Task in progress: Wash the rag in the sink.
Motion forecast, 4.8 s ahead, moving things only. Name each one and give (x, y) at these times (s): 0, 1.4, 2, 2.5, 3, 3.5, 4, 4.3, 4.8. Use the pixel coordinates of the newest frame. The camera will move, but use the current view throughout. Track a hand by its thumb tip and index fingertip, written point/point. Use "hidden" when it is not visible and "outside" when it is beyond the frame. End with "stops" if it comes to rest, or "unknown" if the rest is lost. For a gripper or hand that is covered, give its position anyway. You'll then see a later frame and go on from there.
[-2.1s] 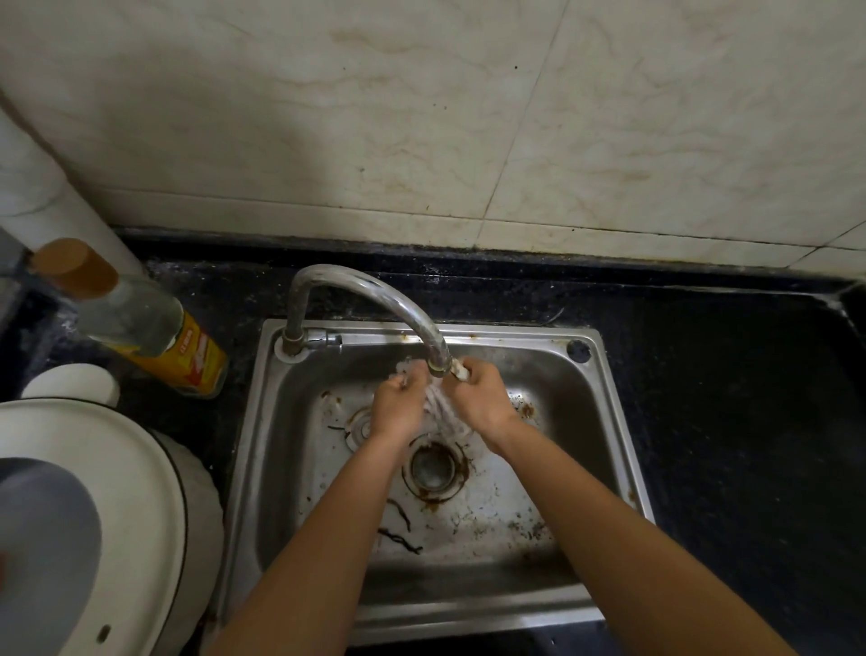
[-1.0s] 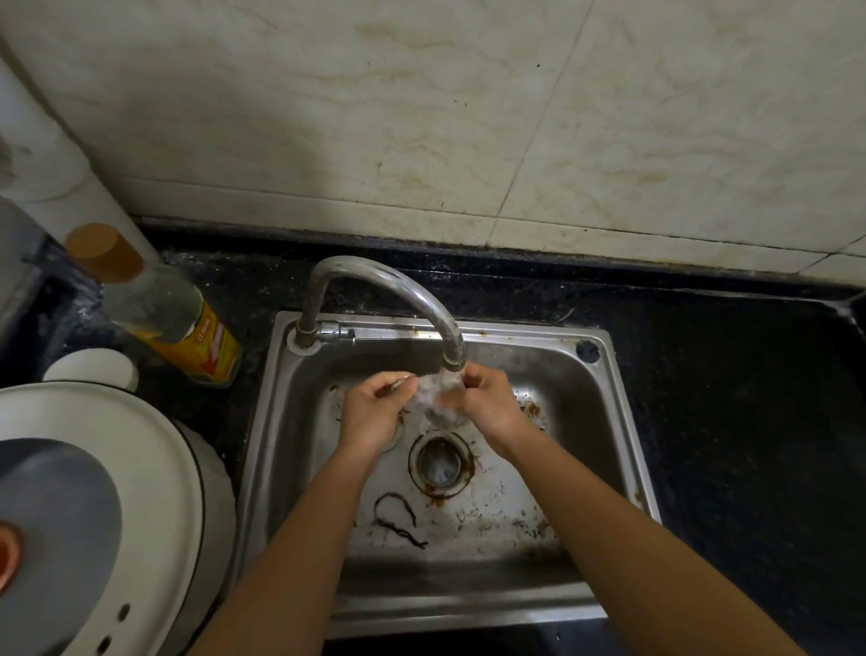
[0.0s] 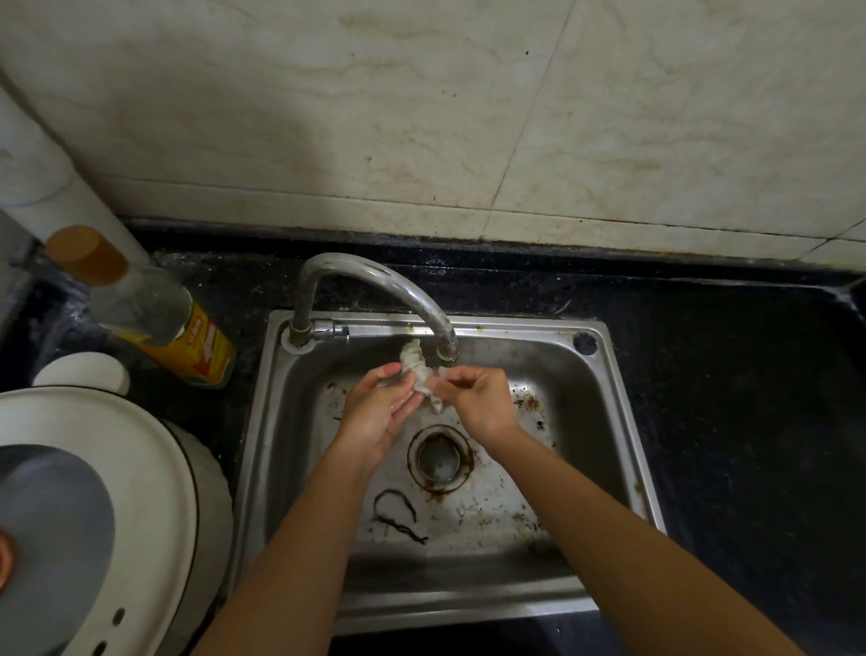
white speckled rag: (421, 373) (420, 385) (435, 414) (434, 392) (434, 391) (425, 397) (433, 398) (433, 408) (436, 416)
left hand: (413, 377)/(408, 365) (417, 380)/(407, 352) (426, 371)/(433, 378) (406, 385)/(393, 368) (402, 365)/(408, 373) (401, 366)/(396, 369) (401, 351)/(413, 374) (407, 354)/(419, 368) (417, 346)/(434, 375)
right hand: (429, 381)/(428, 382) (427, 393)/(428, 383) (437, 374)/(430, 380) (445, 375)/(436, 368) (447, 373)/(439, 370) (434, 376)/(428, 368) (442, 371)/(437, 371) (432, 383)/(427, 372) (436, 358)/(417, 381)

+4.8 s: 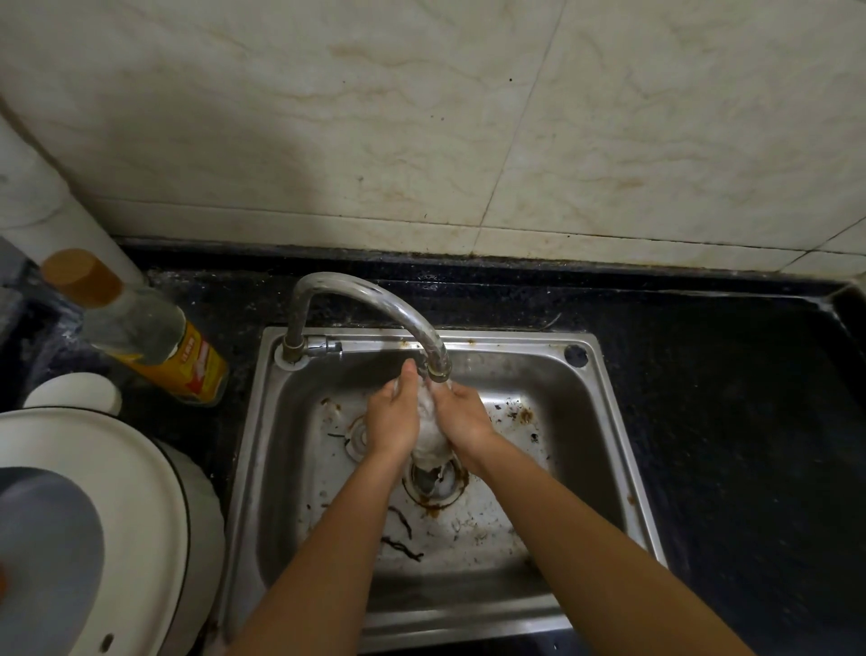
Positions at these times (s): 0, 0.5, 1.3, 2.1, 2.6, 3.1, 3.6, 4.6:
white speckled rag: (429, 430) (420, 428) (427, 424) (420, 428) (419, 428) (416, 425) (444, 419) (414, 420)
left hand: (409, 361)/(427, 390) (406, 383)/(411, 388) (415, 371)/(421, 385) (418, 379)/(422, 388) (423, 383)/(424, 391) (418, 378)/(415, 389) (398, 385)/(422, 394) (406, 408)/(403, 394)
right hand: (428, 373)/(411, 396) (414, 379)/(407, 389) (435, 374)/(424, 397) (423, 394)/(421, 377) (433, 380)/(417, 390) (440, 377)/(427, 383) (445, 385)/(427, 392) (412, 402)/(414, 390)

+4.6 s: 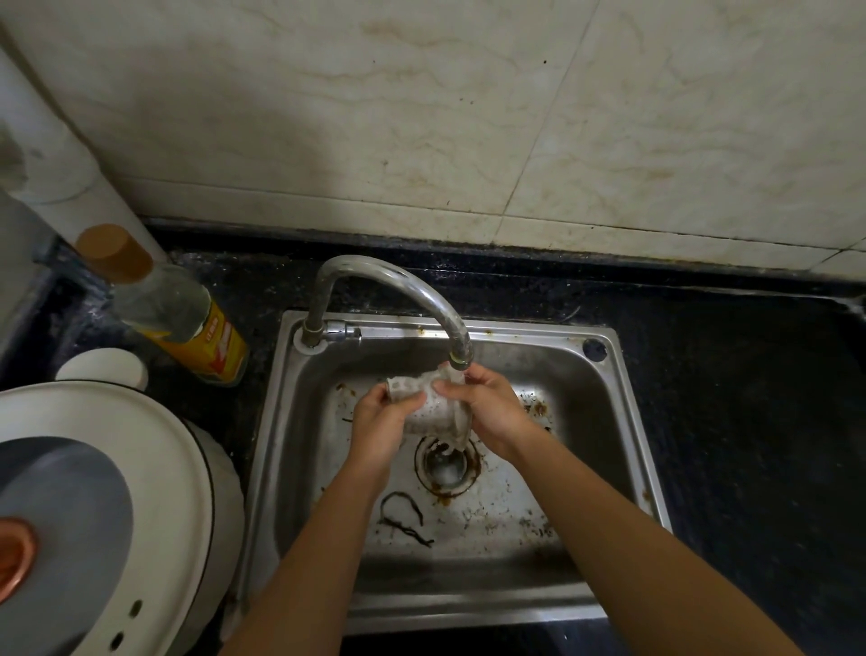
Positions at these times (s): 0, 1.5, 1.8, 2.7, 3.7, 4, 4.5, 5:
white speckled rag: (432, 407) (458, 408) (460, 410) (470, 412) (434, 407) (423, 399) (429, 402) (429, 390)
left hand: (425, 395)/(421, 381) (436, 380)/(432, 360) (436, 377)/(439, 367) (462, 376)/(452, 355) (420, 364)/(409, 349) (413, 364)/(402, 352) (424, 370)/(418, 359) (402, 346)/(417, 358)
right hand: (431, 389)/(432, 377) (453, 389)/(453, 374) (457, 390)/(455, 374) (466, 393)/(467, 379) (434, 374)/(425, 377) (437, 373)/(420, 373) (436, 359)/(427, 379) (444, 381)/(440, 363)

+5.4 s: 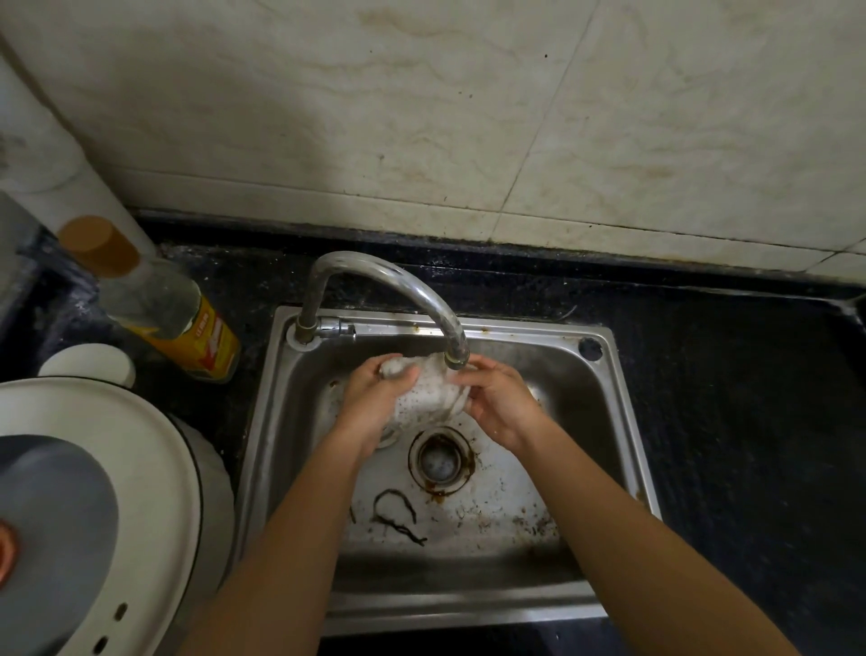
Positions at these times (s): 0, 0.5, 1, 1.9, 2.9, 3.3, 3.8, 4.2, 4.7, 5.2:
white speckled rag: (428, 391) (440, 407) (431, 403) (429, 399) (421, 392) (428, 390) (437, 381) (427, 386) (436, 392) (438, 388)
left hand: (417, 365)/(412, 358) (418, 344)/(434, 386) (424, 371)/(428, 372) (414, 368)/(422, 365) (408, 329)/(418, 355) (399, 339)/(411, 351) (425, 346)/(433, 360) (412, 344)/(430, 375) (352, 343)/(352, 327) (356, 318)/(359, 326)
right hand: (445, 380)/(439, 361) (446, 362)/(430, 372) (430, 372)/(426, 377) (433, 384)/(432, 365) (429, 376)/(427, 378) (428, 375)/(433, 354) (445, 352)/(434, 368) (428, 355)/(420, 377) (434, 362)/(432, 374) (434, 370)/(434, 366)

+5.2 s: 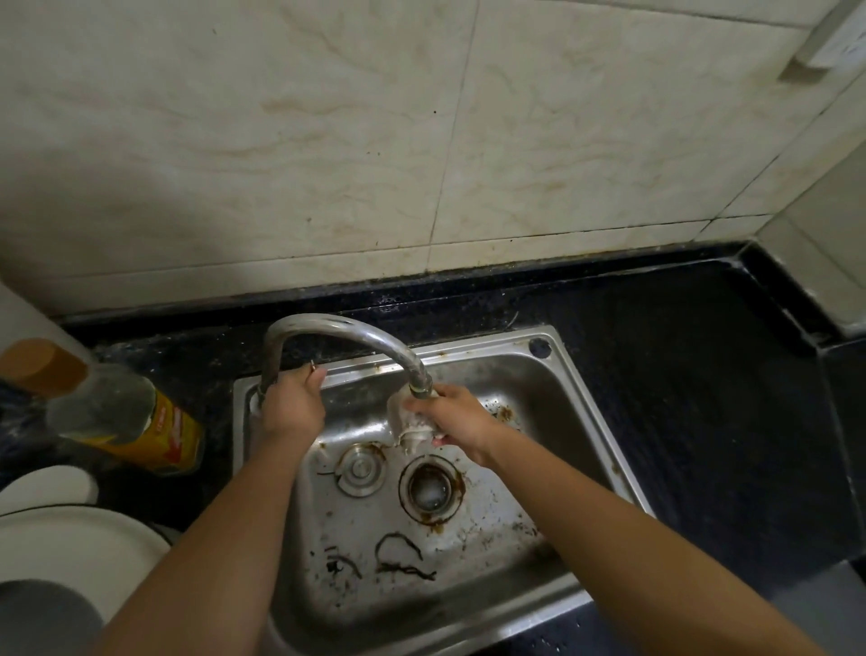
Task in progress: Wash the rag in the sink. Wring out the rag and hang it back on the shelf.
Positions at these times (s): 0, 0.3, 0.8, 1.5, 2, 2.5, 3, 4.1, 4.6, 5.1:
white speckled rag: (411, 419) (430, 424) (498, 434) (532, 369) (531, 358) (524, 346) (528, 324) (525, 319) (523, 281) (526, 206)
chrome faucet handle: (311, 371) (314, 376) (328, 401) stops
left hand: (317, 373)/(322, 379) (338, 397)/(317, 378) (430, 385)/(467, 419) (554, 418)/(536, 413) (534, 404)/(519, 402) (484, 324)/(476, 309) (535, 384)/(540, 375) (507, 336)/(492, 316) (477, 239)/(468, 267) (461, 114)/(454, 184)
right hand: (403, 403)/(403, 400) (421, 416)/(426, 418) (505, 437)/(494, 428) (560, 381)/(513, 303) (550, 354)/(546, 332) (521, 396)/(554, 399) (531, 326)/(524, 297) (546, 306)/(553, 332) (533, 278)/(535, 282) (546, 137)/(499, 201)

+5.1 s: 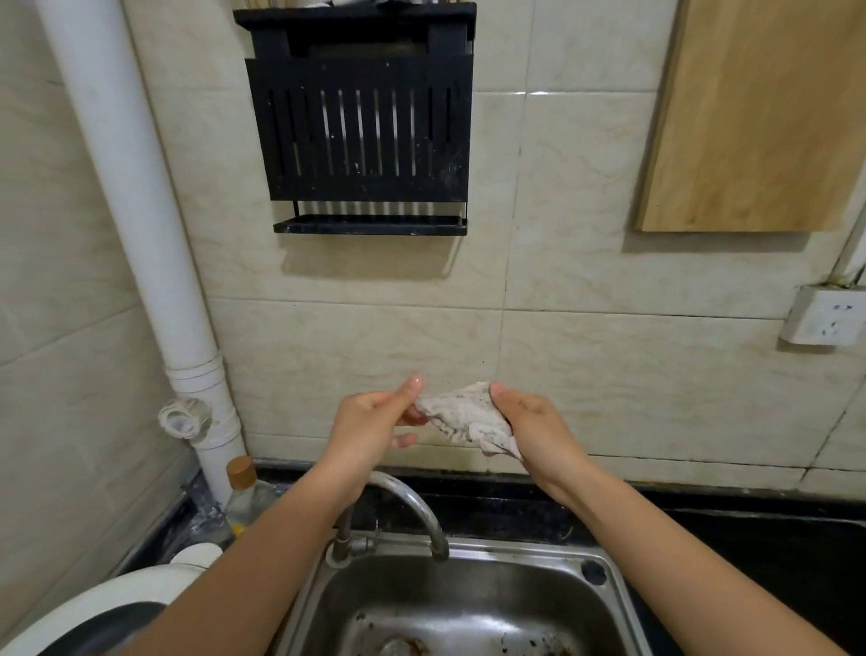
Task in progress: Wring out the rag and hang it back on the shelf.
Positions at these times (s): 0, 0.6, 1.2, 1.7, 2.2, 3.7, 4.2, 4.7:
white speckled rag: (470, 417) (476, 390) (465, 382) (439, 423) (443, 415) (453, 463) (441, 453) (467, 417)
left hand: (422, 377)/(430, 403) (441, 402)/(434, 409) (433, 414)/(444, 398) (432, 383)/(443, 393) (419, 409)/(427, 400) (426, 422)/(416, 422) (392, 443)/(399, 423) (397, 445)/(407, 409)
right hand: (488, 385)/(465, 413) (499, 330)/(486, 375) (506, 329)/(492, 352) (437, 410)/(435, 396) (454, 400)/(448, 381) (453, 449)/(441, 436) (487, 417)/(493, 437) (519, 377)/(514, 388)

